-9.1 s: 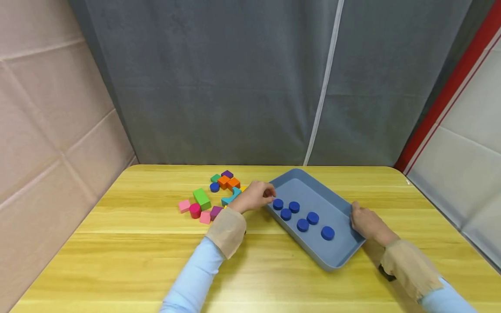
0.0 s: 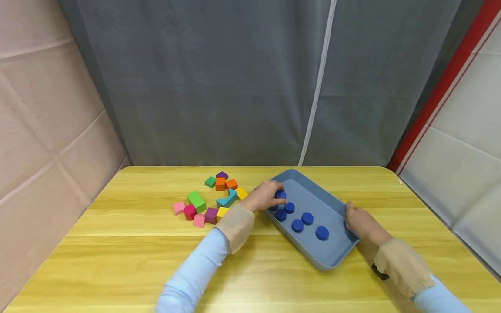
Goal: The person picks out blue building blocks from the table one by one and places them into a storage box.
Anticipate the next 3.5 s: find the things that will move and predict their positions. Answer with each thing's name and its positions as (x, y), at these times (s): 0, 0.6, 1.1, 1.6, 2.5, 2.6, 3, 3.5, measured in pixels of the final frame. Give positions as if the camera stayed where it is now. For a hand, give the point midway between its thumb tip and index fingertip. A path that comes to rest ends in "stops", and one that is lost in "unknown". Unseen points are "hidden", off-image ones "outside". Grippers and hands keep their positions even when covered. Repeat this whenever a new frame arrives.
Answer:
blue cylindrical block: (280, 196) (289, 196) (295, 197) (302, 202) (303, 207) stops
left hand: (287, 199) (294, 199) (298, 199) (304, 204) (303, 208) (303, 208) (299, 205) (290, 202)

